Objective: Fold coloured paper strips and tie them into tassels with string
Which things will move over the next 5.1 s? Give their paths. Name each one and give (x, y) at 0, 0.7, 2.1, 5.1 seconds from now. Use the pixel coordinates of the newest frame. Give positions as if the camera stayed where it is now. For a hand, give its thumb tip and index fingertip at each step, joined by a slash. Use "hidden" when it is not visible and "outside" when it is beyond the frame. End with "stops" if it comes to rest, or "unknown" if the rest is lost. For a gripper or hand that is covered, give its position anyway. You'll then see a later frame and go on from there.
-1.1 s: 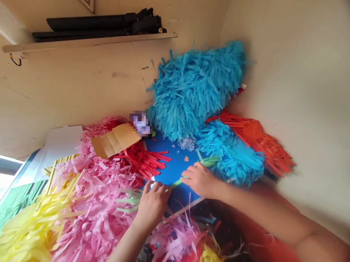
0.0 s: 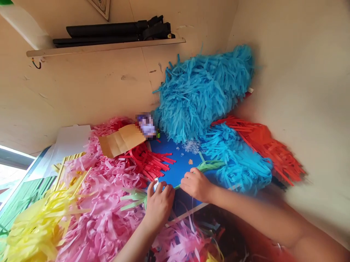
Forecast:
green paper strip tassel: (178, 187) (178, 189) (174, 183) (162, 212)
left hand: (170, 190)/(174, 193) (167, 192)/(168, 195) (169, 189)/(172, 194) (163, 193)/(162, 196)
right hand: (182, 184)/(185, 188) (188, 182)/(189, 184) (174, 186)/(178, 189) (182, 156)/(180, 158)

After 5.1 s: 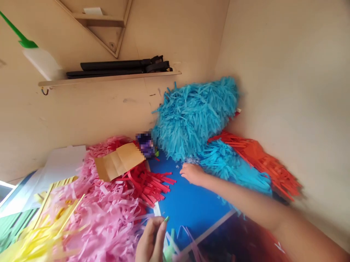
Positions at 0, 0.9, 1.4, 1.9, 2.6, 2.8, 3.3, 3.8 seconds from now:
green paper strip tassel: (168, 244) (173, 261) outside outside outside outside outside outside
left hand: (168, 220)/(167, 224) (183, 241)/(185, 243) (185, 256)/(187, 258) outside outside outside outside outside
right hand: (183, 174)/(180, 176) (184, 238)/(184, 237) (186, 247)/(192, 257) (187, 256)/(190, 261) outside/(192, 257) (190, 261)/outside outside (199, 260)/outside

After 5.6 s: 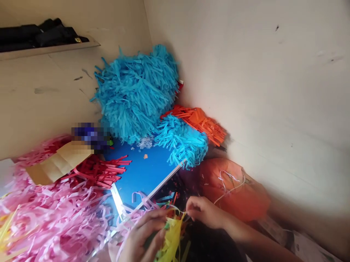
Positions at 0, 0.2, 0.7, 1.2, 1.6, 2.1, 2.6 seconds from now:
green paper strip tassel: hidden (172, 250) outside outside outside outside outside
white string: (180, 212) (224, 188) (190, 214) (192, 213) (134, 242) (129, 229) (135, 226)
left hand: (166, 230)/(171, 230) (190, 231)/(191, 239) (134, 217)/(136, 228) (129, 241)/(136, 241) (124, 235)/(131, 225) (120, 236)/(123, 234) (127, 238)/(128, 237)

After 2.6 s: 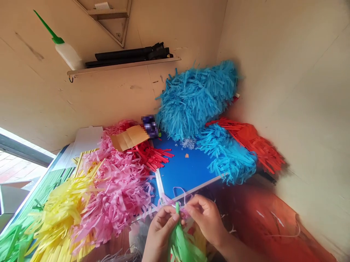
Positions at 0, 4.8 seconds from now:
green paper strip tassel: (183, 242) (241, 244)
bunch of multicoloured paper tassels: (197, 237) outside
white string: (183, 209) outside
left hand: (180, 214)/(176, 215) (207, 220)/(211, 222)

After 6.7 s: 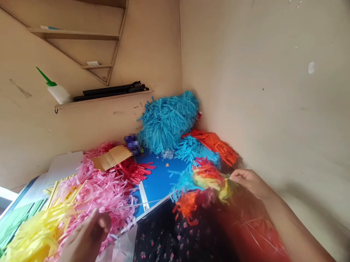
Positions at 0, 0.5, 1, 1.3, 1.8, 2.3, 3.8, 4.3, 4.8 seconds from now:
green paper strip tassel: (206, 191) (215, 186) (197, 193) (184, 198) (191, 199) (192, 207) hidden hidden hidden
bunch of multicoloured paper tassels: (201, 186) (197, 219) (184, 223) (181, 230) (186, 228) (185, 225) (197, 210) (229, 198) (203, 203)
white string: (153, 202) (119, 222) (159, 208) (175, 199) (182, 209) (196, 197) (166, 229) (193, 221) (205, 215)
right hand: (227, 173)/(230, 179) (217, 178)/(219, 182) (190, 195)/(192, 199) (185, 200)/(189, 206) (192, 198)/(197, 205) (207, 188)/(202, 182) (223, 173)/(225, 177) (224, 166)/(227, 171) (205, 171)/(211, 180)

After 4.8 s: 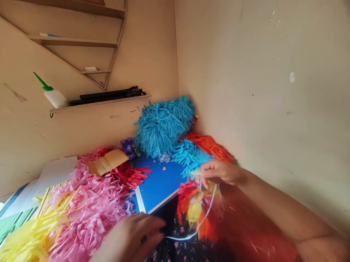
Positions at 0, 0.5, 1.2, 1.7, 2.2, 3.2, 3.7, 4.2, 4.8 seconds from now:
green paper strip tassel: hidden hidden hidden hidden hidden hidden (167, 200) (163, 208) (152, 211)
bunch of multicoloured paper tassels: (200, 207) (175, 224) (158, 240) outside outside (167, 238) (172, 219) (172, 219) (162, 216)
white string: (202, 221) (192, 210) (190, 180) (210, 192) (199, 196) (174, 196) (236, 216) stops
left hand: (172, 230)/(176, 226) (175, 197)/(177, 204) (161, 208)/(158, 212) (113, 255)/(121, 250) (133, 235)/(142, 239) (164, 199)/(166, 196) (179, 205)/(166, 181) (177, 218)/(172, 202) (163, 213)/(167, 202)
right hand: (201, 176)/(207, 185) (183, 188)/(189, 196) (222, 150)/(227, 159) unknown

